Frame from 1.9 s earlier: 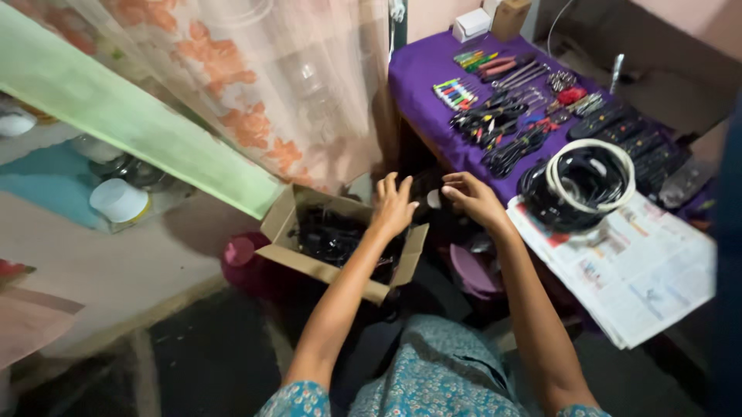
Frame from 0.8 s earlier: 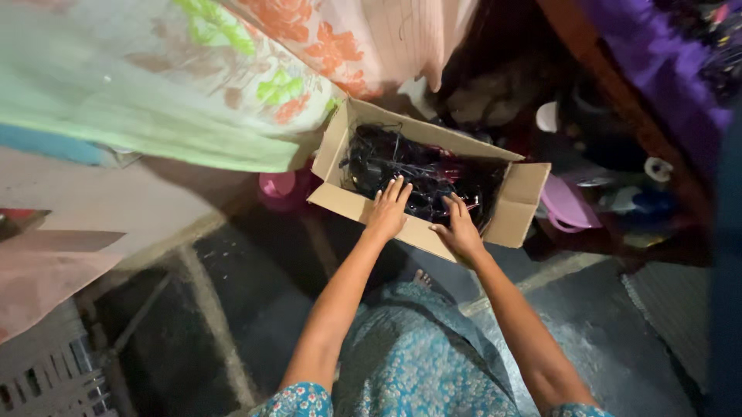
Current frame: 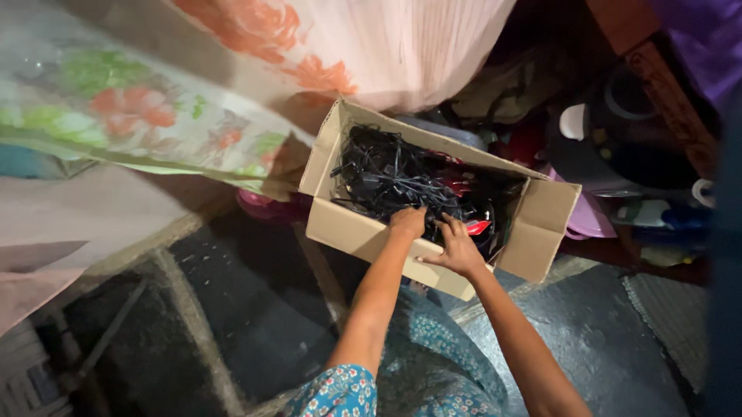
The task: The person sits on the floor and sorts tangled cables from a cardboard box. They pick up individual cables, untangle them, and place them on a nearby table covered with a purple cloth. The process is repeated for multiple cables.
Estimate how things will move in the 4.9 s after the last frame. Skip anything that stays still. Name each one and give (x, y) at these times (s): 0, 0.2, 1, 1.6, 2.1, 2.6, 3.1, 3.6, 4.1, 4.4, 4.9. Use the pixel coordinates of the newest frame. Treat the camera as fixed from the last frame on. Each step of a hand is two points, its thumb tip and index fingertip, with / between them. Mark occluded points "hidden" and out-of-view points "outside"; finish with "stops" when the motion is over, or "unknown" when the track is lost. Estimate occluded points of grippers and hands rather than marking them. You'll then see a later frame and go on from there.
black AV cable with coloured plugs: (422, 218) (423, 216) (577, 184) (710, 117) outside outside outside outside outside outside outside
left hand: (417, 220)/(421, 213) (421, 225)/(420, 218) (577, 192)/(517, 169) (560, 182)/(521, 154) outside outside outside outside outside outside outside
right hand: (420, 262)/(437, 219) (421, 262)/(442, 218) (502, 221)/(514, 177) outside outside outside outside outside outside outside unknown

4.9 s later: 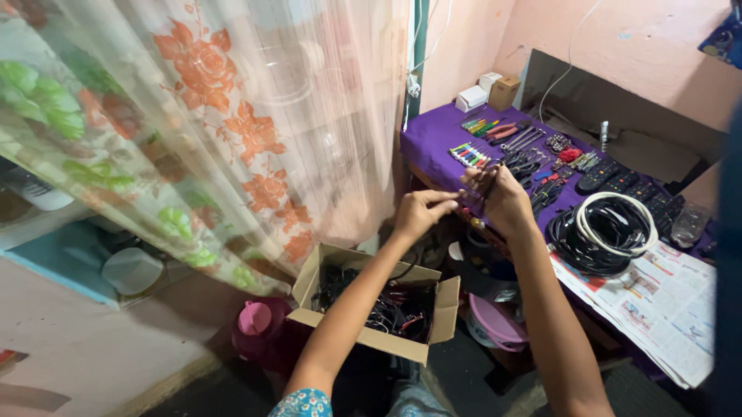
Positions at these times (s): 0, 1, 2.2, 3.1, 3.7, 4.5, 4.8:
black AV cable with coloured plugs: (480, 189) (462, 203) (464, 204) (492, 189) (484, 192) (456, 207) (462, 196)
left hand: (454, 203)/(453, 193) (441, 208)/(442, 206) (457, 209)/(451, 200) (476, 211)/(469, 198) (458, 204)/(458, 189) (463, 195)/(464, 184) (457, 187)/(456, 176)
right hand: (503, 170)/(488, 171) (461, 210)/(458, 180) (469, 214)/(462, 207) (533, 161)/(506, 168) (540, 168)/(516, 173) (446, 207)/(444, 181) (467, 184)/(453, 190)

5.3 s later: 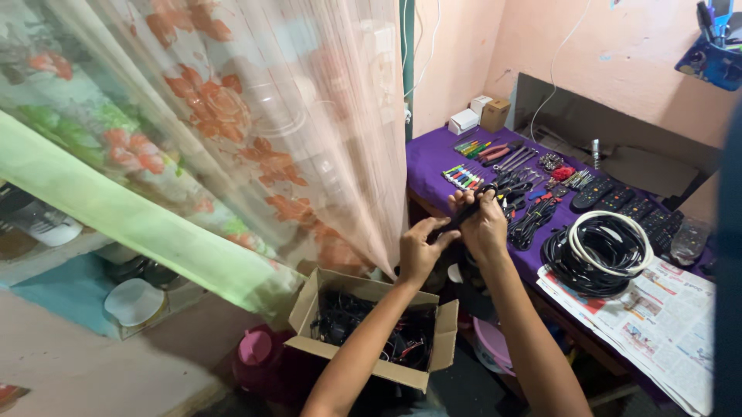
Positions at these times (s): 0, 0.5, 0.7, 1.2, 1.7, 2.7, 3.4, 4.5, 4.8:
black AV cable with coloured plugs: (465, 213) (464, 215) (464, 215) (464, 217) (465, 218) (441, 226) (485, 205) stops
left hand: (456, 232)/(447, 221) (454, 233)/(445, 226) (453, 231)/(442, 226) (451, 240)/(450, 227) (456, 240)/(449, 234) (428, 239)/(429, 233) (446, 188)/(448, 172) (458, 243)/(460, 206) (461, 234)/(464, 209)
right hand: (494, 189)/(480, 196) (492, 190)/(482, 194) (481, 195)/(476, 185) (486, 197)/(487, 194) (489, 199)/(490, 196) (454, 232)/(447, 223) (494, 186)/(485, 193) (496, 185)/(484, 196) (510, 183)/(499, 193)

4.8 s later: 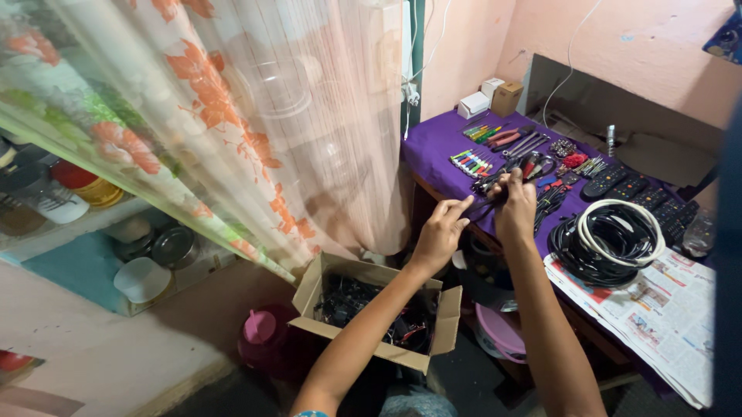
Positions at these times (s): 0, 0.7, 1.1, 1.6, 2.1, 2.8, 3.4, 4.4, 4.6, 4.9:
black AV cable with coloured plugs: (493, 197) (481, 208) (442, 220) (455, 221) (466, 205) (476, 213) (473, 245) (470, 191) (471, 195) (474, 206)
left hand: (467, 221)/(471, 195) (461, 208)/(460, 197) (454, 210)/(457, 200) (455, 203)/(459, 190) (458, 232)/(452, 206) (469, 241)/(465, 219) (461, 246)/(473, 233) (448, 204)/(459, 186) (451, 208)/(457, 194) (454, 217)/(459, 207)
right hand: (520, 169)/(509, 179) (518, 190)/(505, 192) (501, 206)/(510, 189) (454, 214)/(445, 215) (489, 185)/(470, 182) (483, 199)/(489, 186) (476, 250)/(472, 232) (469, 196)/(465, 184) (469, 197)/(465, 192) (480, 202)/(478, 198)

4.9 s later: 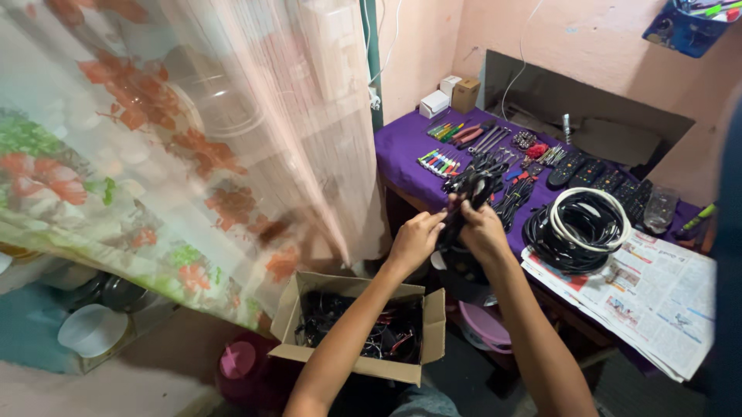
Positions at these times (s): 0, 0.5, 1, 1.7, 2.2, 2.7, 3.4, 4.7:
black AV cable with coloured plugs: (460, 208) (439, 206) (417, 215) (422, 216) (496, 207) (407, 274) (316, 338) (326, 342)
left hand: (442, 224)/(446, 212) (421, 221)/(417, 217) (395, 205)/(395, 198) (422, 204)/(422, 201) (507, 218)/(512, 219) (413, 270)/(419, 267) (323, 333)/(330, 333) (333, 340)/(336, 341)
right hand: (466, 203)/(462, 199) (465, 192)/(458, 193) (434, 219)/(427, 220) (422, 246)/(423, 223) (499, 240)/(493, 225) (476, 274)/(467, 268) (381, 338)/(381, 328) (364, 343)/(372, 311)

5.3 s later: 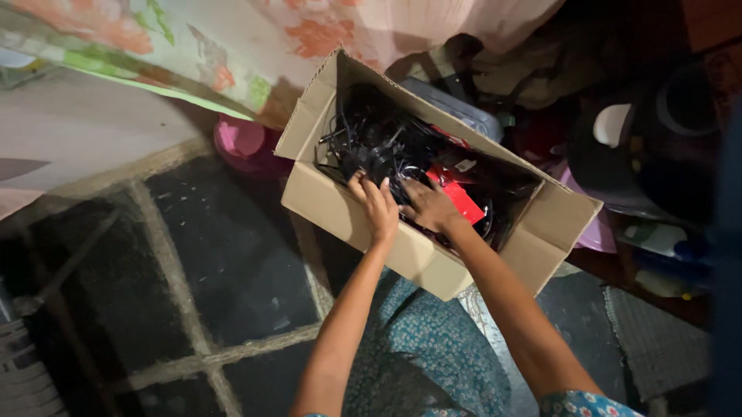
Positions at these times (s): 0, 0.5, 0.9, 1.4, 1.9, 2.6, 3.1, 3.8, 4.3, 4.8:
black AV cable with coloured plugs: (376, 171) (388, 171) (394, 170) (391, 174) (389, 172) (385, 170) (393, 169) (603, 248) outside outside
cardboard box: (427, 181) (427, 181) (427, 181) (427, 181) (429, 184) (425, 183) (447, 168) stops
red Jio packet: (459, 198) (458, 205) (446, 218) (470, 207) stops
thin rubber band: hidden hidden hidden hidden hidden hidden (491, 184) (653, 320) outside outside
left hand: (387, 181)/(367, 172) (394, 172)/(382, 166) (408, 172)/(398, 170) (412, 177)/(404, 175) (413, 178)/(403, 177) (411, 172)/(400, 171) (416, 171)/(403, 170) (604, 275)/(590, 262) outside outside
right hand: (401, 209)/(404, 178) (405, 222)/(406, 190) (430, 208)/(437, 188) (465, 159)/(463, 142) (467, 159)/(463, 144) (474, 149)/(468, 146) (499, 177)/(499, 179) (673, 324)/(694, 314) unknown

